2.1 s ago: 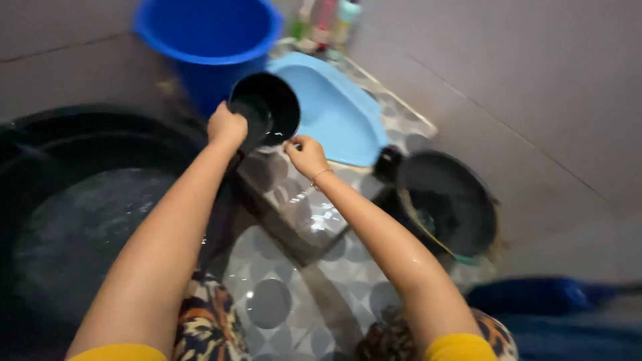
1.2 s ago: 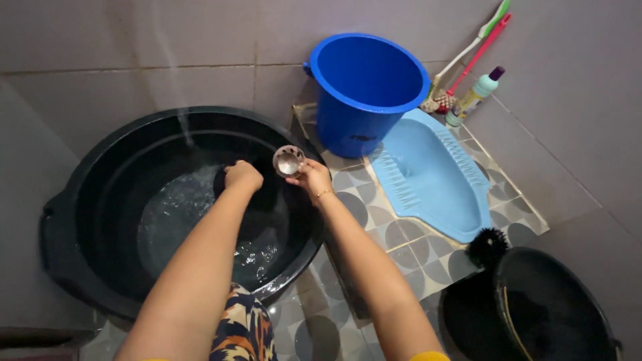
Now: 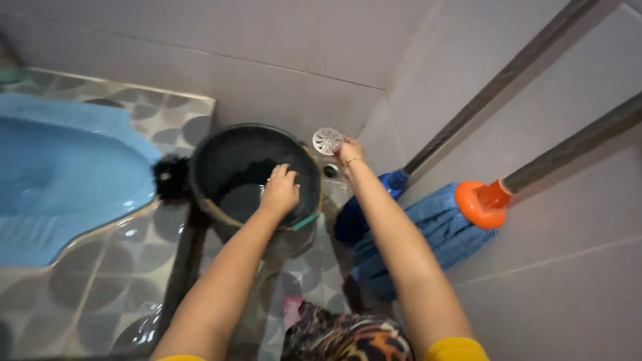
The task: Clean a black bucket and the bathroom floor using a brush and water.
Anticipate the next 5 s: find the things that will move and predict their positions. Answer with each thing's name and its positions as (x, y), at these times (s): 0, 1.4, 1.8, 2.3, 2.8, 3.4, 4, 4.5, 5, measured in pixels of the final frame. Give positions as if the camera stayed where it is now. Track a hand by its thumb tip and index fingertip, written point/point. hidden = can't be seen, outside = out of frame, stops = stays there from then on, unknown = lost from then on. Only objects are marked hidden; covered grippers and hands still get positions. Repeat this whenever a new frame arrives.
round metal drain strainer: (327, 140) (347, 182) (346, 172) (346, 167) (346, 167) (346, 167) (346, 167) hidden hidden
blue mop with orange collar: (471, 209) (471, 209) (471, 209) (471, 209) (471, 209) (471, 209) (292, 272) (337, 226) (423, 190)
left hand: (298, 187)/(295, 173) (338, 198)/(331, 183) (338, 198)/(331, 181) (346, 193)/(346, 171) (339, 161)/(337, 138) (335, 180)/(331, 147) (408, 218)/(404, 209) (475, 27)/(454, 19) outside
right hand: (335, 147)/(340, 134) (350, 197)/(353, 193) (332, 192)/(346, 186) (329, 183)/(341, 175) (341, 160)/(356, 146) (362, 150)/(357, 143) (408, 146)/(413, 115) (439, 156)/(515, 91) (475, 67)/(558, 19)

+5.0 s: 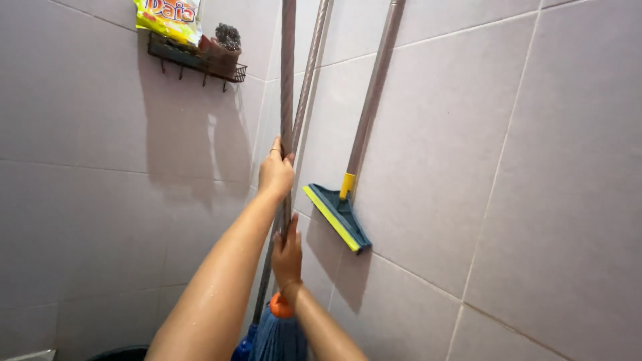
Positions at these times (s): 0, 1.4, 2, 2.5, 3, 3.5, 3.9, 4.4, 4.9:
black bucket with yellow handle: (120, 355) (120, 355) (120, 355) (120, 355) (120, 355) (120, 355) (120, 355) (120, 355) outside
blue mop with orange collar: (282, 306) (267, 300) (268, 299) (269, 300) (269, 299) (266, 296) (270, 281) stops
left hand: (291, 153)/(277, 136) (302, 160)/(296, 142) (298, 166)/(297, 149) (300, 167)/(300, 148) (301, 169)/(301, 150) (292, 162)/(290, 146) (251, 202)/(243, 193) outside outside
right hand: (278, 234)/(298, 212) (285, 177)/(311, 159) (286, 183)/(303, 164) (288, 183)/(303, 164) (290, 184)/(304, 167) (285, 171)/(304, 152) (257, 210)/(275, 184) (185, 333)/(194, 300) outside

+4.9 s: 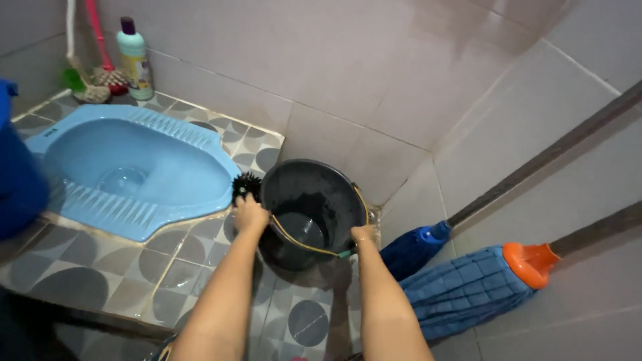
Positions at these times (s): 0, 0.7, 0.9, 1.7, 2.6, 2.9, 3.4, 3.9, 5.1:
black bucket with yellow handle: (311, 213) (321, 202) (328, 165) (365, 132) (170, 155) (173, 170) (172, 167) (202, 157) (263, 219)
black scrub brush: (247, 188) (250, 191) (251, 178) (295, 180) (87, 138) (129, 189) (135, 166) (180, 156) (203, 187)
left hand: (262, 204)/(254, 195) (250, 202)/(235, 210) (248, 189)/(235, 196) (289, 190)/(279, 196) (100, 136)/(72, 115) (139, 166)/(130, 146) (64, 146)/(13, 136) (106, 138)/(95, 99) (181, 167)/(188, 127)
right hand: (353, 228)/(366, 225) (368, 220)/(371, 220) (376, 182)/(378, 180) (386, 170)/(387, 148) (256, 144)/(259, 145) (261, 163)/(270, 110) (183, 158)/(188, 127) (239, 157)/(219, 132) (196, 200)/(196, 181)

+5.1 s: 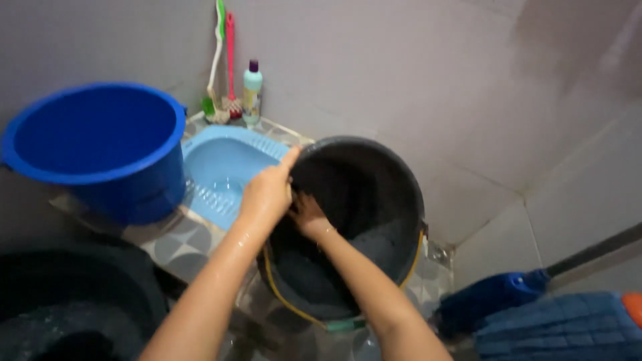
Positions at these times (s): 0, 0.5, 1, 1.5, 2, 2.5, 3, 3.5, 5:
black bucket with yellow handle: (346, 231) (343, 219) (338, 220) (318, 218) (327, 204) (333, 224) (317, 188) (310, 182) (277, 195)
black scrub brush: (301, 196) (318, 201) (315, 194) (295, 176) (309, 165) (300, 184) (287, 204) (299, 177) (304, 200)
left hand: (285, 178)/(294, 146) (284, 177)/(294, 142) (281, 183)/(287, 149) (261, 177)/(270, 149) (265, 176)/(269, 147) (279, 183)/(288, 157) (251, 162)/(249, 141) (243, 161)/(239, 143) (200, 187)/(177, 181)
right hand: (288, 210)/(290, 193) (309, 208)/(314, 201) (312, 210)/(303, 194) (295, 179)/(294, 168) (294, 173)/(301, 165) (288, 194)/(286, 184) (285, 215)/(293, 211) (296, 194)/(289, 173) (313, 218)/(304, 203)

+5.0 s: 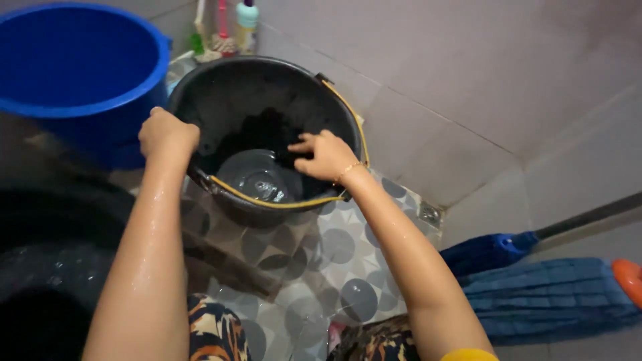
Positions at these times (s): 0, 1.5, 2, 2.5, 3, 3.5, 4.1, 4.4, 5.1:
black water dipper: (45, 323) (61, 342) outside (66, 44) (187, 12) outside outside outside outside
black bucket with yellow handle: (266, 138) (244, 136) (244, 136) (244, 136) (244, 136) (244, 136) (244, 136) (244, 136) (285, 124)
black scrub brush: (293, 145) (127, 265) (83, 174) (238, 68) (259, 103) (182, 61) (130, 142) (101, 117) (308, 108)
left hand: (188, 123)/(164, 114) (102, 348)/(102, 351) (30, 260)/(25, 275) (157, 73)/(137, 83) (203, 59)/(200, 58) (71, 97)/(45, 109) (49, 285)/(34, 289) (109, 177)/(108, 180) (225, 98)/(223, 62)
right hand: (300, 164)/(293, 149) (114, 250)/(121, 254) (77, 159)/(83, 164) (244, 46)/(229, 58) (266, 83)/(254, 91) (191, 43)/(182, 53) (127, 143)/(135, 140) (107, 131)/(114, 109) (311, 121)/(309, 109)

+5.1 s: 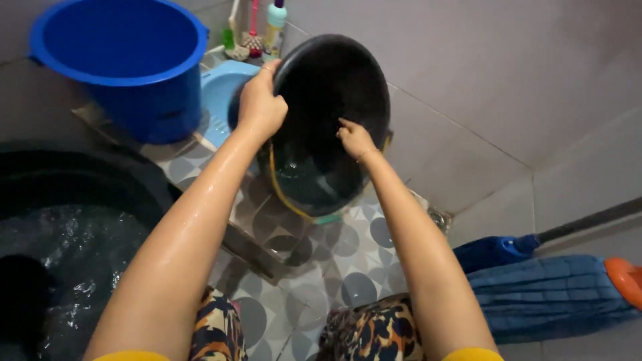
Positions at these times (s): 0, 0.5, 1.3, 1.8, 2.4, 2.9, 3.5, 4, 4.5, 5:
black bucket with yellow handle: (321, 128) (322, 149) (316, 134) (314, 156) (315, 158) (317, 149) (339, 163) (305, 143) (320, 166) (310, 164)
black scrub brush: (339, 118) (299, 184) (317, 161) (261, 179) (259, 181) (258, 169) (279, 180) (280, 151) (310, 171) (255, 161)
left hand: (271, 96)/(275, 63) (318, 142)/(340, 116) (250, 118)/(256, 82) (241, 124)/(245, 100) (241, 129)/(244, 106) (244, 132)/(241, 106) (274, 120)/(268, 66) (243, 107)/(214, 65) (247, 134)/(245, 125) (239, 158)/(236, 142)
right hand: (340, 130)/(339, 119) (289, 198)/(289, 181) (316, 177)/(312, 162) (278, 201)/(255, 192) (268, 199)/(254, 182) (256, 175)/(267, 172) (291, 201)/(277, 190) (297, 168)/(288, 164) (293, 186)/(304, 173) (254, 158)/(255, 157)

